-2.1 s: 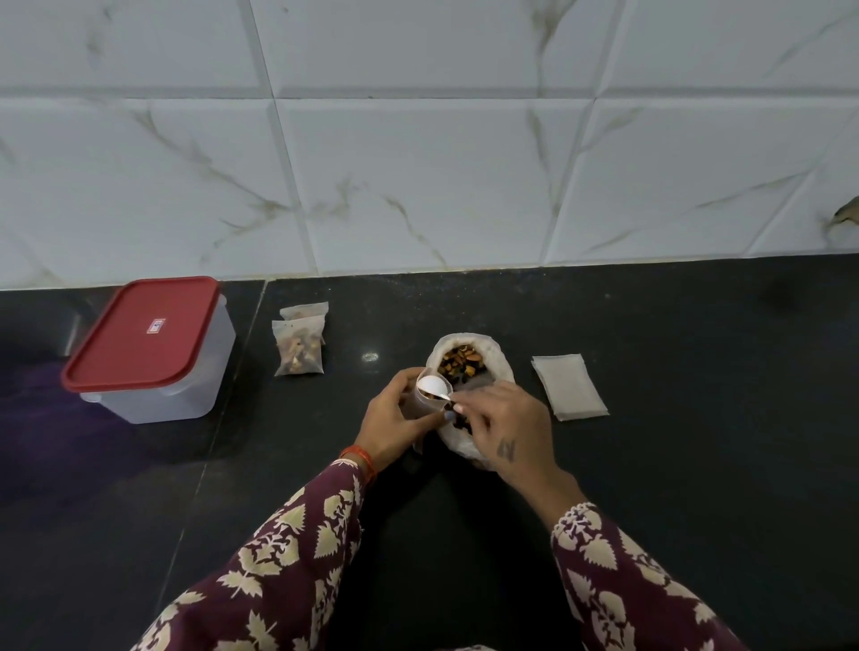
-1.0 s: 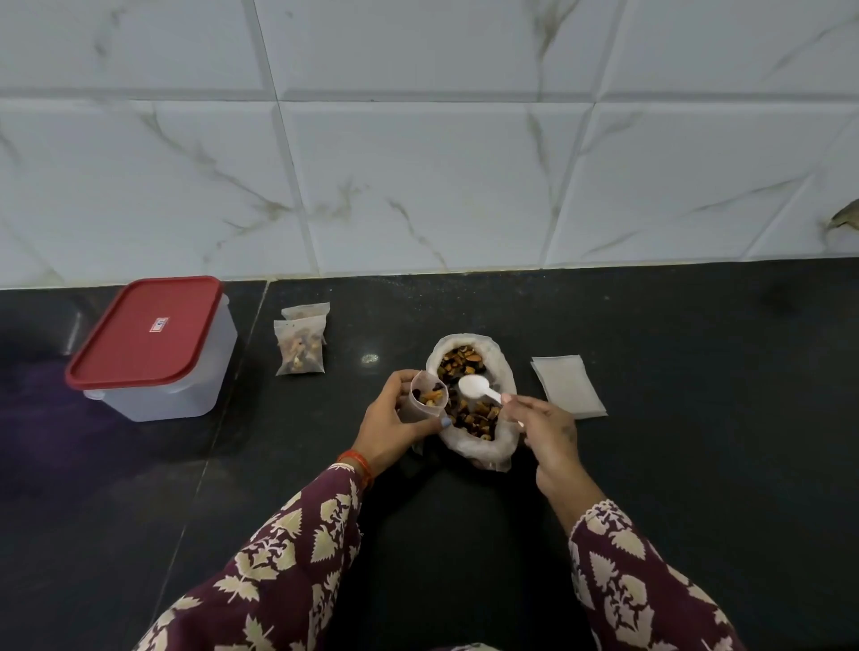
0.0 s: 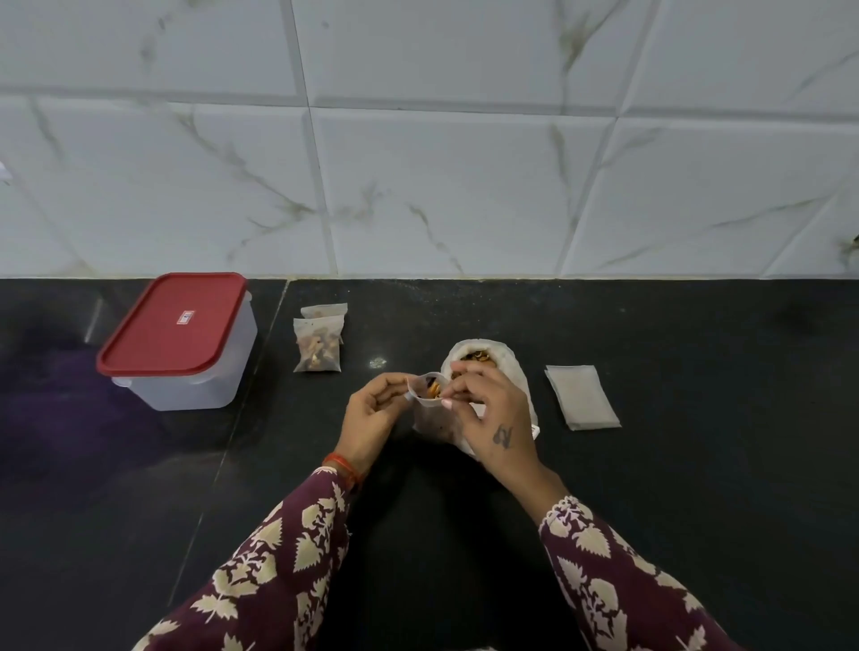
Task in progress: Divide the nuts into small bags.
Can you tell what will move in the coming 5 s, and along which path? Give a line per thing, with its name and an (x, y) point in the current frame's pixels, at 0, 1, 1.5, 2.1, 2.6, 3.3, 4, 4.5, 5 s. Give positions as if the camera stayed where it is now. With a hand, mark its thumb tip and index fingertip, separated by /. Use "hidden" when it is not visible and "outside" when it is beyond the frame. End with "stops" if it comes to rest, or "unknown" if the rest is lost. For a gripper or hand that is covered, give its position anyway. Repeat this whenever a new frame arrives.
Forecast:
small translucent zip bag: (432, 411) (420, 415) (414, 410) (435, 401) (448, 391) (444, 395) (442, 398) (437, 399) (400, 430)
left hand: (410, 397)/(421, 382) (389, 401)/(399, 391) (403, 378)/(404, 382) (428, 365)/(432, 370) (436, 356)/(442, 357) (444, 357)/(438, 355) (428, 364)/(434, 377) (422, 360)/(429, 375) (377, 391)/(388, 402)
right hand: (453, 396)/(446, 391) (449, 406)/(439, 404) (437, 397)/(445, 380) (449, 377)/(447, 373) (457, 361)/(454, 359) (456, 360)/(452, 360) (468, 375)/(460, 372) (461, 370)/(459, 373) (422, 406)/(417, 411)

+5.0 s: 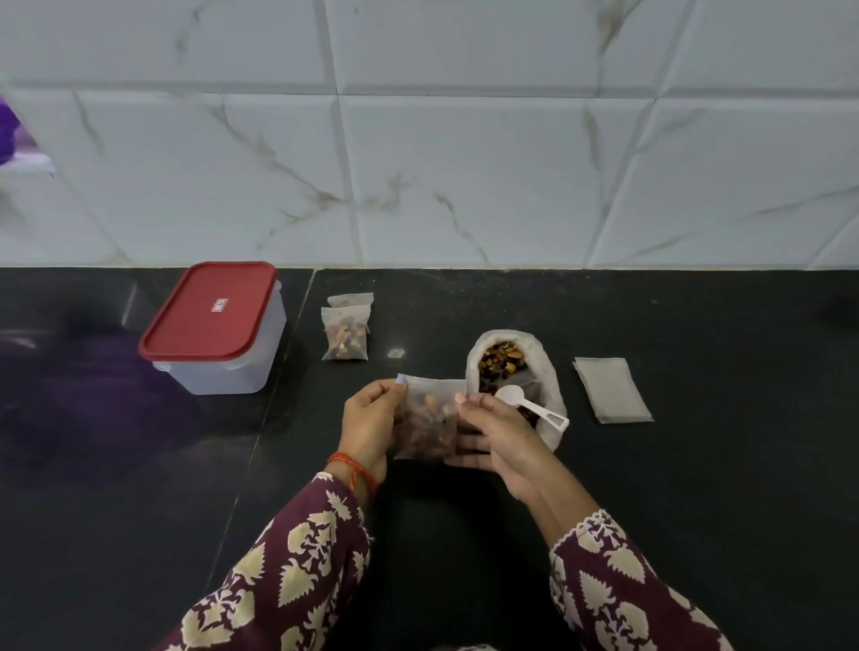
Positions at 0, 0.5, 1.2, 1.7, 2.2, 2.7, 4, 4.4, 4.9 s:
small translucent zip bag: (428, 419) (354, 409) (338, 361) stops
small translucent zip bag: (612, 389) (612, 389) (612, 389) (612, 389) (615, 386) (626, 379) (473, 394) stops
left hand: (407, 380)/(417, 391) (322, 359)/(342, 381) (307, 320)/(323, 336) (461, 320)/(463, 313) (620, 341)/(595, 354) (646, 324)/(618, 355) (501, 425)/(472, 347) (499, 427)/(476, 344) (499, 424)/(483, 345)
right hand: (451, 396)/(445, 400) (378, 369)/(365, 391) (373, 317)/(373, 344) (517, 308)/(509, 306) (629, 388)/(650, 374) (631, 381)/(646, 367) (492, 376)/(484, 370) (496, 374)/(481, 385) (481, 382)/(479, 352)

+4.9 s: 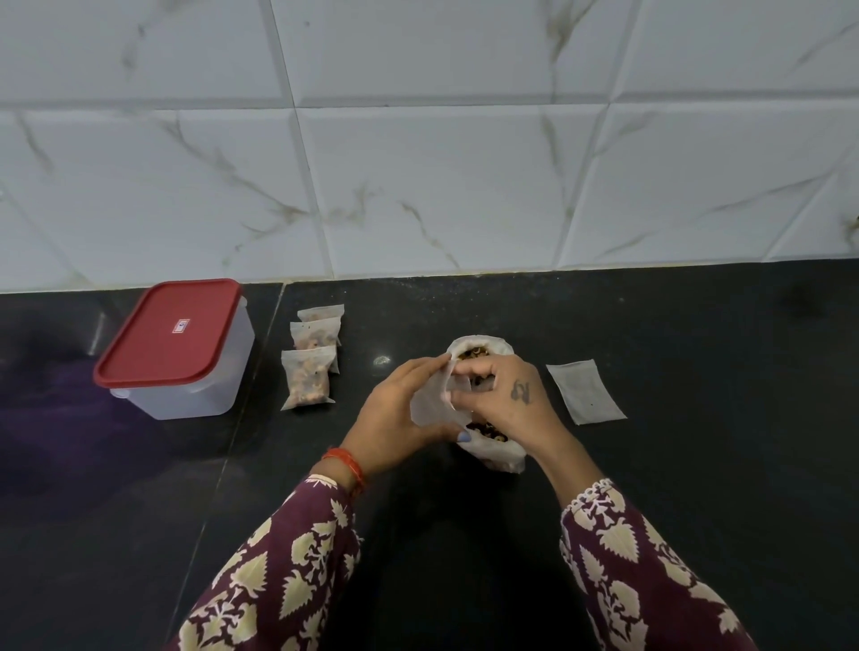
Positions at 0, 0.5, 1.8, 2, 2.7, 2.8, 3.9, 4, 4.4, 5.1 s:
small translucent zip bag: (438, 401) (436, 404) (432, 416) (430, 420) (432, 428) (432, 429) (437, 427) (435, 427) (437, 427) (437, 416)
left hand: (467, 433)/(449, 353) (458, 437)/(447, 368) (455, 449)/(432, 380) (456, 444)/(434, 381) (462, 451)/(439, 389) (465, 453)/(441, 391) (466, 446)/(440, 392) (465, 446)/(441, 391) (466, 447)/(445, 394) (466, 431)/(441, 380)
right hand: (447, 391)/(445, 361) (469, 376)/(470, 363) (512, 405)/(499, 403) (517, 387)/(507, 382) (519, 399)/(512, 399) (515, 404)/(509, 406) (503, 424)/(503, 425) (505, 424)/(504, 426) (501, 426)/(498, 423) (514, 420)/(510, 420)

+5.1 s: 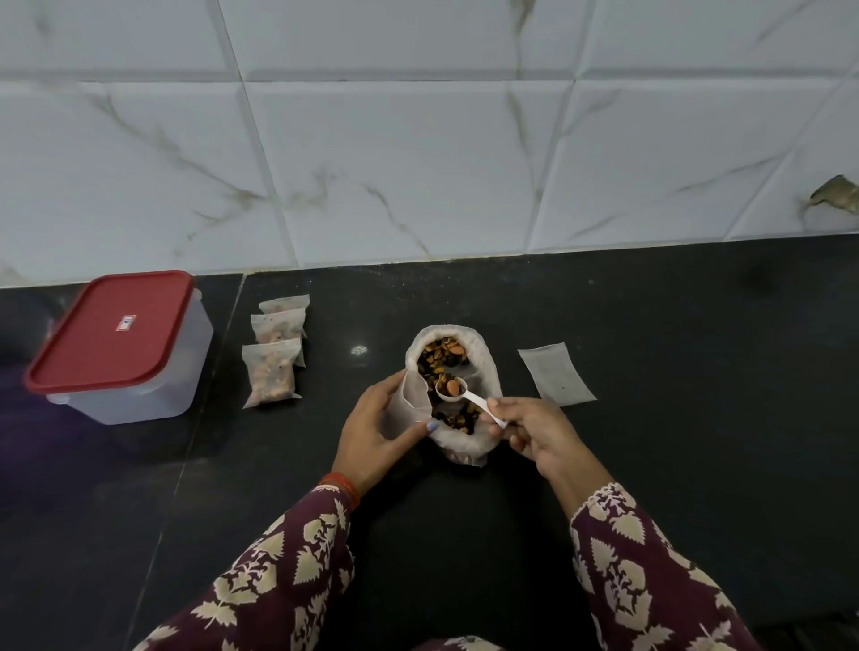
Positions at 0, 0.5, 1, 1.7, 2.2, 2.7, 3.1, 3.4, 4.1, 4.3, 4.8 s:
white plastic measuring spoon: (464, 392) (451, 379) (430, 392) (470, 371) (452, 410) (478, 404) (476, 410) (474, 406) (476, 410) (465, 415) (473, 410)
left hand: (436, 421)/(410, 369) (444, 413)/(419, 358) (439, 418)/(413, 365) (438, 419)/(413, 372) (431, 432)/(407, 380) (436, 439)/(406, 380) stops
right hand: (485, 407)/(481, 407) (475, 383)/(472, 381) (452, 402)/(449, 405) (488, 383)/(487, 376) (480, 413)/(469, 413) (488, 394)/(479, 389) (480, 408)/(478, 406) (483, 403)/(479, 402) (488, 405)/(484, 409) (470, 411)/(472, 414) (492, 414)/(487, 413)

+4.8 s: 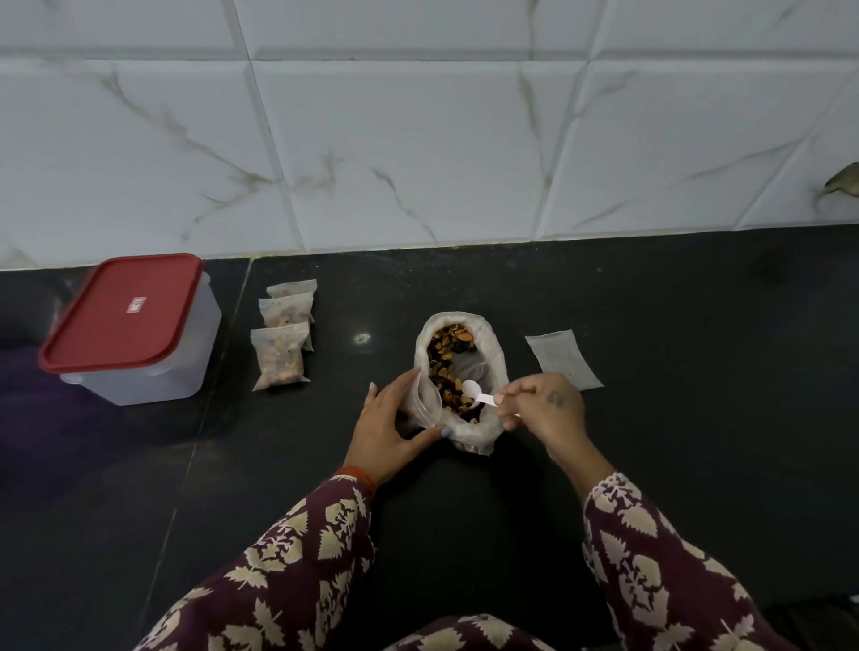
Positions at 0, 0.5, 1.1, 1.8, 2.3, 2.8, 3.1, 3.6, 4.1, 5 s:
white plastic measuring spoon: (481, 395) (459, 387) (452, 392) (471, 397) (462, 398) (473, 384) (463, 365) (429, 386) (444, 385) (488, 355)
small translucent zip bag: (420, 404) (420, 405) (418, 406) (420, 406) (420, 406) (415, 395) (417, 386) (410, 396) (412, 391) (440, 371)
left hand: (447, 427)/(416, 369) (447, 426)/(416, 367) (446, 428)/(414, 369) (447, 428)/(416, 369) (446, 428)/(415, 368) (450, 418)/(421, 369) (455, 405)/(423, 361) (448, 410)/(417, 366) (449, 407)/(422, 358) (464, 385)/(441, 329)
right hand: (500, 399)/(495, 398) (473, 390)/(465, 385) (474, 393)/(459, 386) (483, 398)/(477, 400) (483, 404)/(480, 404) (495, 398)/(491, 394) (488, 375)/(485, 368) (457, 396)/(452, 396) (470, 405)/(465, 398) (504, 363)/(498, 357)

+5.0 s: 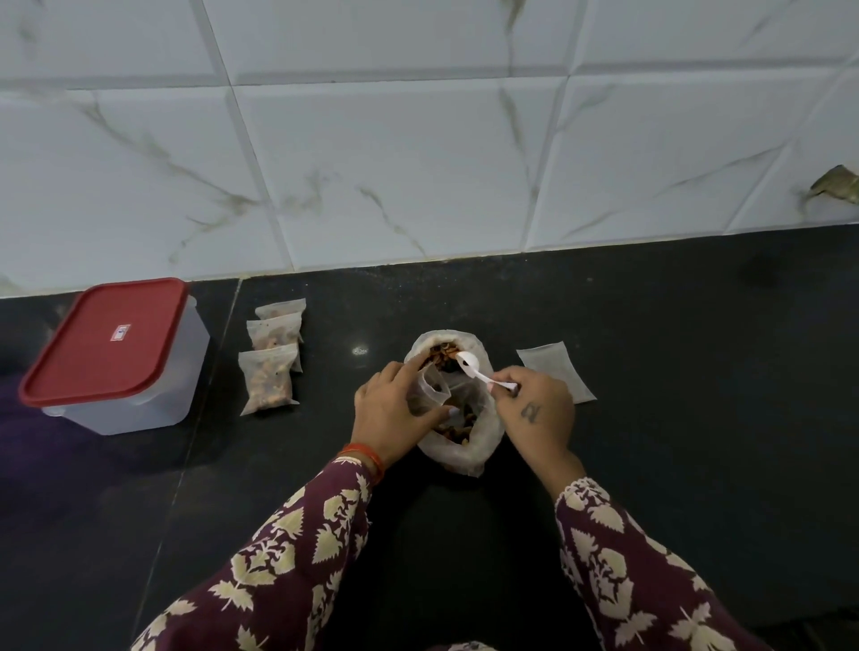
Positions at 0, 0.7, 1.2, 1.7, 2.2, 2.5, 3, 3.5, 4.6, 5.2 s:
white plastic measuring spoon: (478, 372) (458, 359) (433, 368) (438, 389) (450, 402) (471, 408) (469, 413) (464, 416) (469, 402) (424, 401)
small translucent zip bag: (429, 391) (396, 407) (397, 410) stops
left hand: (454, 404)/(429, 348) (424, 423)/(399, 371) (426, 425)/(393, 374) (426, 426)/(398, 377) (424, 432)/(400, 378) (425, 435)/(400, 378) (428, 439)/(401, 380) (433, 441)/(406, 381) (433, 435)/(407, 385) (435, 427)/(409, 383)
right hand: (494, 380)/(488, 374) (464, 372)/(459, 374) (445, 381)/(434, 374) (456, 394)/(443, 384) (467, 399)/(454, 394) (490, 399)/(478, 398) (480, 404)/(468, 397) (477, 411)/(471, 418) (492, 418)/(487, 413) (447, 410)/(442, 401)

